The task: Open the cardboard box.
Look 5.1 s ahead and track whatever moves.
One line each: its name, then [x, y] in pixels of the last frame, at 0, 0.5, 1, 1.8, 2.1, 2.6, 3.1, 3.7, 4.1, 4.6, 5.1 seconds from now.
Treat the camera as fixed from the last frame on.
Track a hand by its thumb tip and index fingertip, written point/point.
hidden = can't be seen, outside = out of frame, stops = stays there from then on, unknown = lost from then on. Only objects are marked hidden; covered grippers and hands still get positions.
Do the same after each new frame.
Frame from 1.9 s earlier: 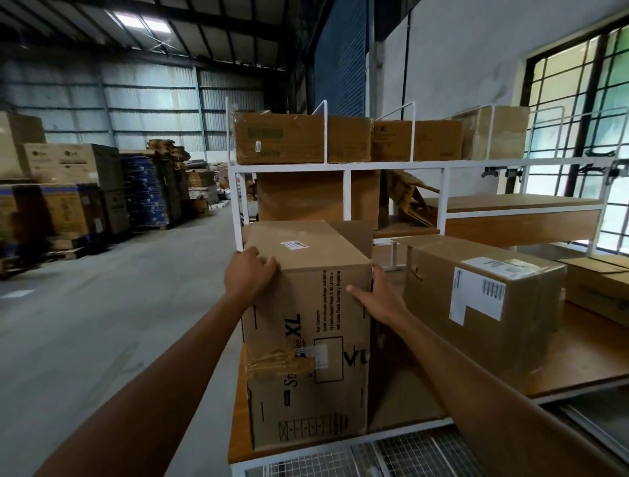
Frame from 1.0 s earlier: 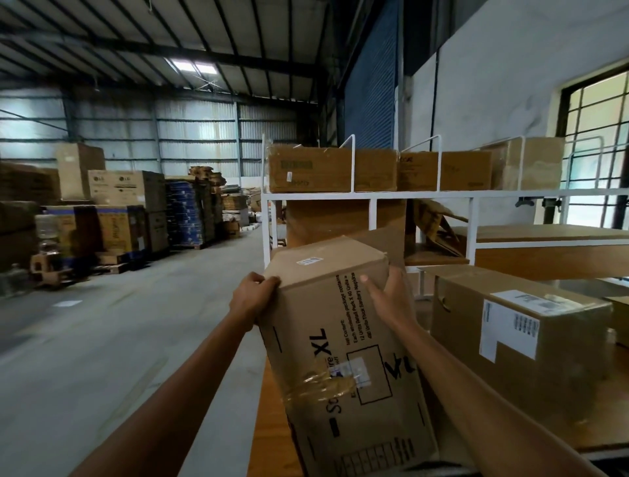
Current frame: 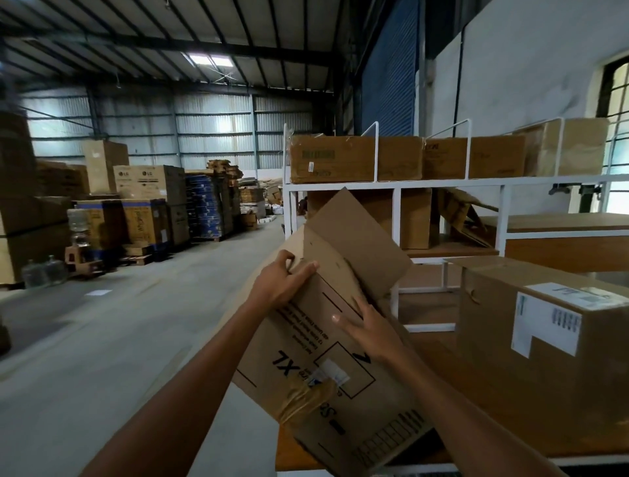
large cardboard box printed XL: [324, 349] [319, 355] [341, 372] [370, 362] [372, 363] [373, 361] [375, 363] [367, 367] [366, 366] [365, 362] [359, 378]
left hand: [316, 260]/[295, 257] [274, 274]/[265, 274] [246, 363]/[249, 358] [368, 365]/[357, 345] [373, 352]/[368, 319] [268, 321]/[265, 317] [288, 357]/[277, 351] [322, 329]/[316, 329] [356, 318]/[348, 325] [354, 274]/[356, 273] [370, 305]/[368, 321]
right hand: [332, 314]/[353, 290] [319, 337]/[330, 300] [314, 388]/[314, 356] [364, 388]/[383, 335] [361, 389]/[384, 340] [356, 388]/[358, 351] [356, 392]/[357, 353] [369, 346]/[377, 343] [370, 343]/[375, 336] [378, 320]/[382, 279] [392, 330]/[407, 319]

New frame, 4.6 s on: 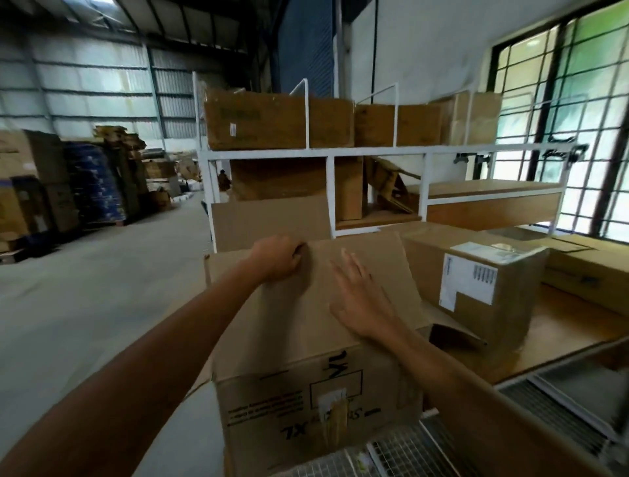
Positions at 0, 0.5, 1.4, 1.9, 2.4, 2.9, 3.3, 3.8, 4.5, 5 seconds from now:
large cardboard box printed XL: [314, 344] [317, 355] [301, 346] [290, 346] [274, 356] [267, 353] [247, 346] stops
left hand: [299, 254]/[301, 252] [333, 293]/[330, 312] [321, 398]/[304, 371] [416, 371]/[393, 359] [396, 354]/[380, 345] [408, 329]/[396, 339] [510, 348]/[491, 333] [573, 385]/[540, 361] [524, 283]/[508, 273] [483, 239]/[465, 234]
right hand: [331, 302]/[331, 257] [356, 317]/[368, 300] [398, 364]/[398, 341] [418, 323]/[414, 321] [411, 317]/[408, 315] [432, 329]/[431, 307] [514, 352]/[508, 322] [612, 394]/[606, 364] [560, 291]/[557, 277] [535, 226]/[530, 223]

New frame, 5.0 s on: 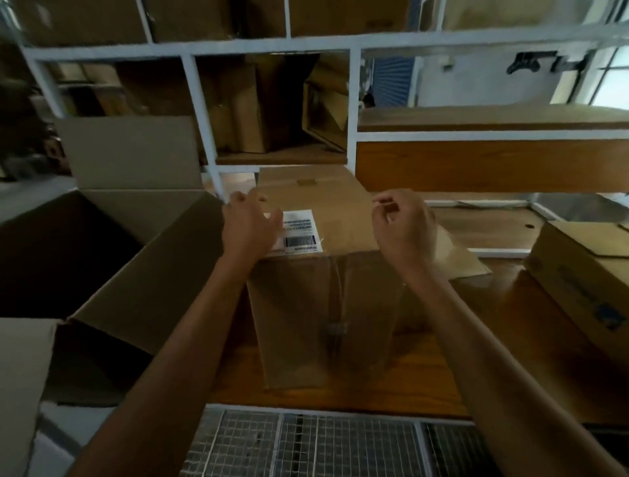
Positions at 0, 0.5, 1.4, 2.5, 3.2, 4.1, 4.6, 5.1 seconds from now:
medium cardboard box with white labels: [322, 275] [324, 270] [306, 266] [312, 308] [315, 313] [314, 296] [312, 286] [315, 289]
left hand: [281, 210]/[265, 197] [293, 235]/[258, 219] [245, 341]/[225, 310] [230, 245]/[232, 221] [235, 289]/[253, 270] [307, 272]/[310, 243] [259, 248]/[250, 233] [239, 242]/[246, 235]
right hand: [378, 203]/[377, 195] [365, 233]/[376, 225] [332, 360]/[402, 312] [355, 264]/[379, 226] [393, 270]/[387, 292] [308, 289]/[305, 248] [350, 242]/[363, 220] [361, 256]/[366, 260]

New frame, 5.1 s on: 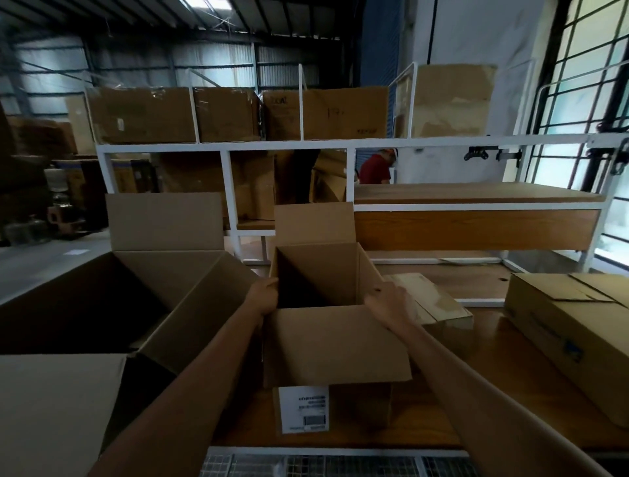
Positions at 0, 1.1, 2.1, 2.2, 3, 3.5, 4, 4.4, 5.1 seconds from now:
medium cardboard box with white labels: [329, 329] [319, 307] [315, 333] [308, 326] stops
small cardboard box with torn patches: [434, 315] [434, 315] [434, 315] [434, 315] [434, 315] [434, 315] [434, 315] [394, 322] [419, 330]
left hand: [274, 287]/[277, 283] [300, 258]/[301, 240] [312, 277]/[312, 278] [332, 289]/[328, 302] [487, 376]/[466, 352] [542, 421]/[512, 393] [483, 339]/[463, 323] [425, 307]/[415, 307] [446, 308]/[432, 304]
right hand: [369, 296]/[372, 300] [344, 252]/[343, 236] [362, 269]/[363, 268] [365, 281]/[369, 276] [488, 391]/[488, 353] [568, 415]/[566, 388] [504, 343]/[505, 325] [457, 311]/[456, 297] [482, 314]/[480, 300]

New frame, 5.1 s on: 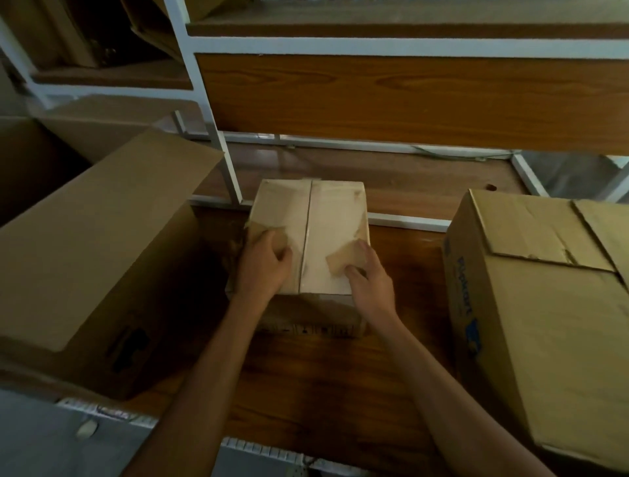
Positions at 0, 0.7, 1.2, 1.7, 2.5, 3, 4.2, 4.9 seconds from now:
small cardboard box with torn patches: [307, 254] [319, 307] [317, 319] [322, 306] [332, 262] [319, 299] [313, 334] [320, 310]
left hand: [290, 247]/[280, 236] [297, 298]/[281, 274] [297, 290]/[261, 247] [267, 239]/[276, 246] [267, 193]/[287, 195] [251, 213]/[250, 188] [260, 291]/[236, 238] [231, 314]/[239, 316]
right hand: [348, 263]/[364, 237] [369, 321]/[389, 291] [382, 315]/[409, 291] [407, 247]/[379, 259] [432, 229]/[424, 222] [419, 295]/[448, 241] [305, 314]/[318, 291] [296, 307]/[318, 286]

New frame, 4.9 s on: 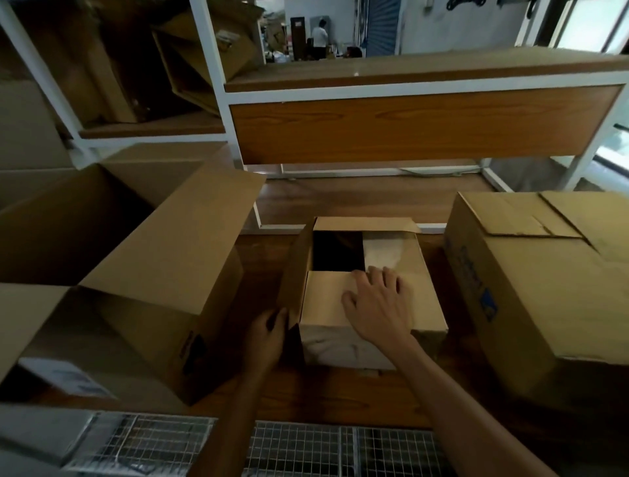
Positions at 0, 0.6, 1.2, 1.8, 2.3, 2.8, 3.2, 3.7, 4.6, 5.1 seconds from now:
small cardboard box with torn patches: [364, 293] [367, 296] [367, 312] [365, 319] [364, 291] [358, 278] [357, 283] [365, 292] [356, 298] [332, 305]
left hand: [285, 310]/[288, 314] [315, 238]/[323, 255] [361, 353]/[369, 316] [377, 320]/[360, 341] [362, 248]/[361, 230] [352, 240]/[353, 223] [356, 233]/[350, 216] [433, 239]/[425, 232] [422, 263]/[412, 259] [370, 331]/[361, 343]
right hand: [347, 290]/[357, 276] [371, 266]/[369, 251] [379, 347]/[379, 336] [390, 324]/[389, 314] [379, 242]/[378, 245] [369, 227]/[373, 219] [361, 226]/[368, 218] [446, 198]/[436, 204] [426, 260]/[416, 268] [382, 282]/[377, 290]

